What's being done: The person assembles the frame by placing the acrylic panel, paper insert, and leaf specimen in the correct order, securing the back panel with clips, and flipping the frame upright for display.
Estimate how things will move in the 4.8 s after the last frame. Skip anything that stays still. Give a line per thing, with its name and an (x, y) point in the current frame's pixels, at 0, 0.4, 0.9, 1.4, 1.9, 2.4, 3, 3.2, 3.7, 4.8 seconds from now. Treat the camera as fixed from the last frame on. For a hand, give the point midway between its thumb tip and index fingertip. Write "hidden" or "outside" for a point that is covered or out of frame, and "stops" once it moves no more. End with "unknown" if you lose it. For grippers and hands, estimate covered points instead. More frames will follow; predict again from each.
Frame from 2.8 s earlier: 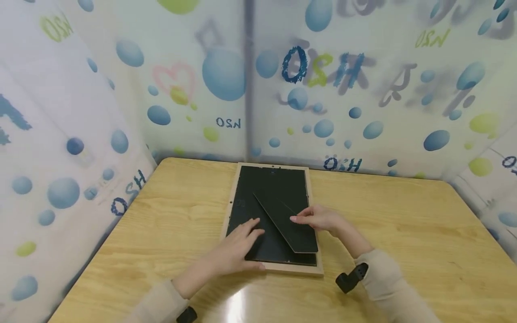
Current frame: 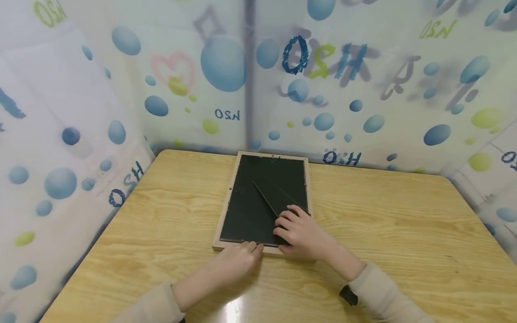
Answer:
left hand: (255, 251) (258, 253) (259, 252) (259, 252) (256, 256) (259, 244) (258, 245) (262, 234) (274, 221) (228, 191)
right hand: (272, 240) (268, 238) (270, 236) (271, 239) (270, 240) (268, 241) (283, 219) (281, 221) (289, 216) (299, 202)

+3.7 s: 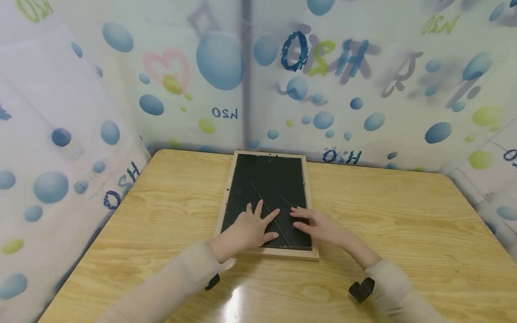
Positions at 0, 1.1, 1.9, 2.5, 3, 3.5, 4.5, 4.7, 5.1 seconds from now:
wooden picture frame with black back and stand: (267, 200) (268, 200) (268, 201) (284, 205) (287, 203) stops
left hand: (274, 222) (226, 192) (223, 204) (240, 209) (241, 204) (239, 201) (242, 203) stops
right hand: (289, 217) (299, 202) (299, 204) (310, 210) (313, 208) stops

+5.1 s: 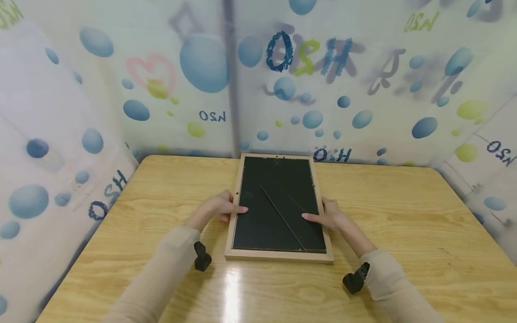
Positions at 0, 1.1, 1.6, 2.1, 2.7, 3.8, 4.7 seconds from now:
right hand: (306, 205) (314, 213) (315, 211) (316, 213) (314, 193) (314, 213) (314, 215)

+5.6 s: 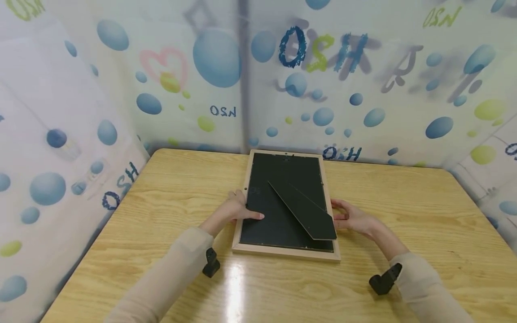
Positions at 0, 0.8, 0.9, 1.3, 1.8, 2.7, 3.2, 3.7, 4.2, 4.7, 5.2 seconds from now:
left hand: (246, 203) (242, 200) (240, 200) (241, 200) (239, 200) (240, 192) stops
right hand: (324, 212) (323, 212) (323, 212) (324, 211) (324, 198) (322, 184) (321, 183) (317, 186) (317, 185) (320, 169) unknown

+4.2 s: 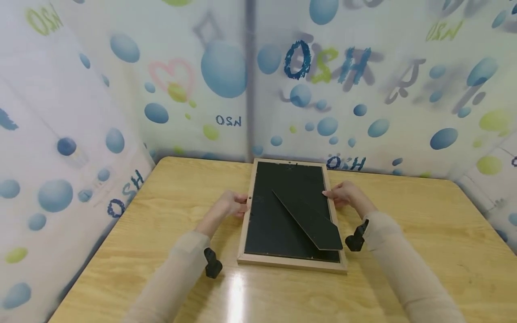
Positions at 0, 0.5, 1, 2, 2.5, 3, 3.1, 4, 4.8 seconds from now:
right hand: (321, 193) (324, 178) unknown

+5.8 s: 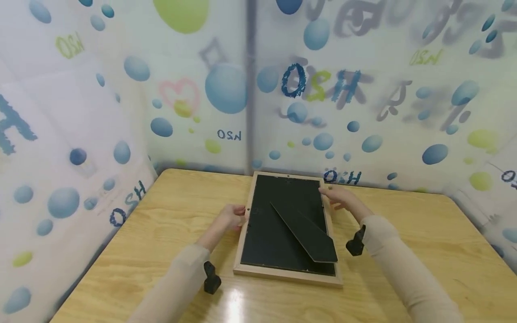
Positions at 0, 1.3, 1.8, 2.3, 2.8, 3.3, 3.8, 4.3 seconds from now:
wooden picture frame with black back and stand: (288, 223) (290, 209) (288, 187) (287, 183) (286, 171) (283, 166) (278, 166) (279, 167)
left hand: (243, 212) (243, 198) (237, 181) (234, 178) (230, 172) (228, 173) (226, 179) (225, 178)
right hand: (318, 191) (324, 184) (328, 165) (334, 164) (334, 156) (328, 151) (323, 150) (324, 165)

